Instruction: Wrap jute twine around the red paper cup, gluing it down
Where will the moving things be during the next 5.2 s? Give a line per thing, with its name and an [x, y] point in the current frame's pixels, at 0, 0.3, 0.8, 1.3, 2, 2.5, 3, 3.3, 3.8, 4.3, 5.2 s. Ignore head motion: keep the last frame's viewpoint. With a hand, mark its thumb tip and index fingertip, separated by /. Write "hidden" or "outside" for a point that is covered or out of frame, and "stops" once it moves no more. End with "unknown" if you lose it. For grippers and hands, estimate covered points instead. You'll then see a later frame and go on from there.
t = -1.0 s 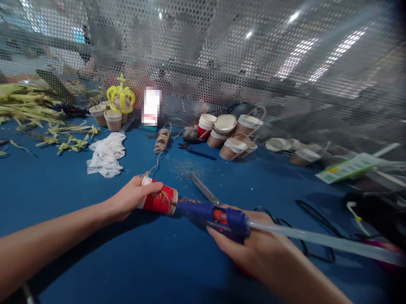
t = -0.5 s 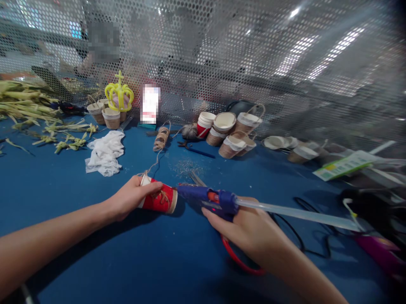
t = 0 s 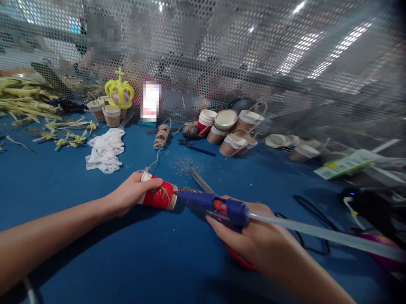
red paper cup: [159, 193] [159, 194] [159, 194] [159, 194] [159, 198] [162, 204] [159, 205] [158, 207] [159, 209] [161, 207] [162, 206]
blue hot glue gun: [218, 208] [217, 217] [215, 200] [220, 167] [206, 160] stops
jute twine: [155, 160] [155, 160] [155, 160] [155, 160] [155, 160] [158, 166] [187, 175] [186, 176] [186, 176] [183, 178] [177, 176]
left hand: [166, 180]/[167, 190] [164, 180]/[164, 190] [165, 181]/[164, 191] [166, 182]/[163, 190] [169, 186]/[167, 197] [169, 194]/[157, 205] [168, 194]/[164, 202] [167, 197]/[165, 204] [170, 199]/[164, 207] [171, 204]/[166, 209] [169, 206]/[164, 211]
right hand: [218, 214]/[212, 223] [220, 221]/[211, 229] [210, 204]/[217, 218] [213, 177]/[217, 175] [198, 159]/[207, 169] [157, 176]/[154, 179] [184, 167]/[182, 169] [184, 167]/[181, 170] [182, 170]/[180, 174] [178, 174]/[177, 179] [173, 181]/[171, 186]

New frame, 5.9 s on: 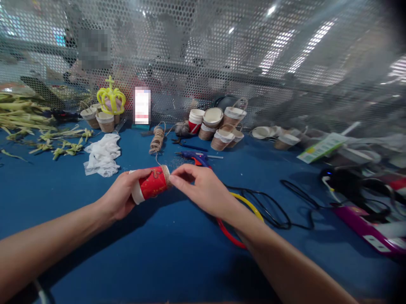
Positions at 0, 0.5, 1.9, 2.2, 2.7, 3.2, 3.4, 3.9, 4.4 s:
red paper cup: [151, 184] [151, 184] [154, 188] [158, 188] [163, 196] [163, 207] [161, 205] [155, 188] [153, 189]
blue hot glue gun: [199, 159] [199, 159] [199, 159] [199, 159] [199, 159] [199, 159] [199, 159] [199, 159] [214, 160]
jute twine: [159, 161] [158, 161] [166, 162] [168, 164] [158, 171] [169, 176] [156, 174] [161, 165] [161, 165]
left hand: [154, 170]/[162, 173] [156, 172]/[160, 176] [161, 174]/[165, 180] [166, 185]/[163, 191] [169, 196]/[168, 201] [170, 207]/[167, 211] [169, 202]/[167, 204] [163, 182]/[161, 187] [162, 180]/[157, 187]
right hand: [171, 175]/[173, 181] [170, 182]/[171, 188] [174, 200]/[173, 204] [176, 197]/[172, 179] [180, 191]/[162, 188] [178, 161]/[168, 167] [159, 166]/[154, 178] [199, 158]/[198, 156] [205, 177]/[208, 180]

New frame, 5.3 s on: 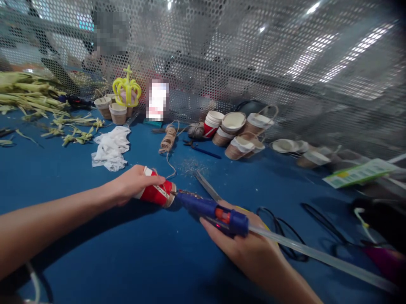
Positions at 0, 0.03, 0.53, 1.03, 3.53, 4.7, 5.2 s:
blue hot glue gun: [216, 214] [216, 214] [214, 218] [213, 222] [222, 208] [222, 214] hidden
left hand: [168, 180]/[167, 187] [168, 180]/[167, 187] [167, 180]/[163, 187] [167, 179]/[160, 187] [169, 196]/[161, 205] [170, 190]/[163, 200] [169, 186]/[170, 192]
right hand: [219, 217]/[204, 222] [219, 217]/[204, 222] [210, 218]/[212, 231] [208, 223]/[213, 234] [226, 216]/[208, 219] [229, 220]/[209, 222] unknown

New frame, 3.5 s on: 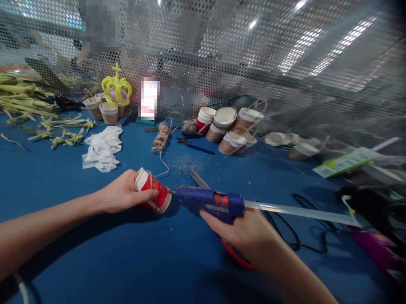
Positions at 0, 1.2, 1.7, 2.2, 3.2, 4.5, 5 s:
red paper cup: [154, 193] [153, 190] [153, 190] [152, 189] [152, 189] [152, 190] [153, 184]
blue hot glue gun: [213, 203] [213, 208] hidden hidden [208, 217] [216, 204] [222, 163]
left hand: [160, 194]/[153, 203] [162, 187]/[155, 198] [161, 184]/[163, 190] [159, 184]/[159, 192] [160, 182]/[157, 191] [159, 182]/[153, 191] [159, 183]/[156, 188]

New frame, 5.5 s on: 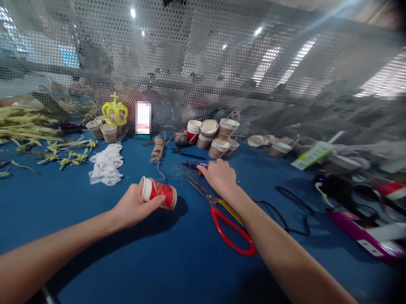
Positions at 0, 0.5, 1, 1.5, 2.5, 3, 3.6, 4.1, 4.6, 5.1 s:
red paper cup: [159, 194] [158, 200] [164, 207] [163, 211] [164, 209] [163, 210] [163, 210] [163, 211] [157, 195] [158, 194]
jute twine: [160, 172] [155, 183] [182, 183] [181, 186] [182, 187] [180, 187] [175, 188] [174, 189] [164, 174] [163, 173]
left hand: [164, 197]/[160, 205] [168, 212]/[166, 216] [171, 202]/[165, 209] [170, 202]/[162, 212] [171, 207]/[168, 213] [170, 210]/[165, 217] [167, 216]/[158, 224] [169, 216]/[164, 220] [165, 189]/[163, 196] [165, 194]/[167, 199]
right hand: [197, 165]/[199, 170] [164, 195]/[164, 200] [184, 186]/[182, 185] [183, 187]/[180, 184] [183, 188]/[181, 185] [182, 189]/[178, 187] [178, 194]/[175, 192] [176, 195]/[173, 193] [176, 194]/[179, 197] [175, 198]/[180, 199]

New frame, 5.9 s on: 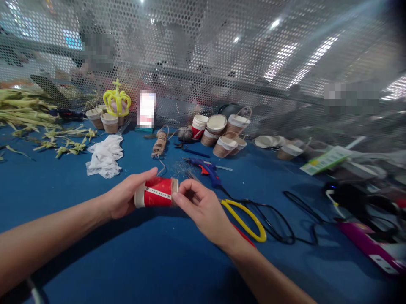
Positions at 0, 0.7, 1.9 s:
red paper cup: [157, 192] [159, 194] [158, 202]
left hand: [159, 168]/[165, 184] [165, 194]/[167, 197] [165, 193]/[158, 206]
right hand: [176, 193]/[182, 200] [180, 188]/[168, 186] [206, 169]/[206, 167]

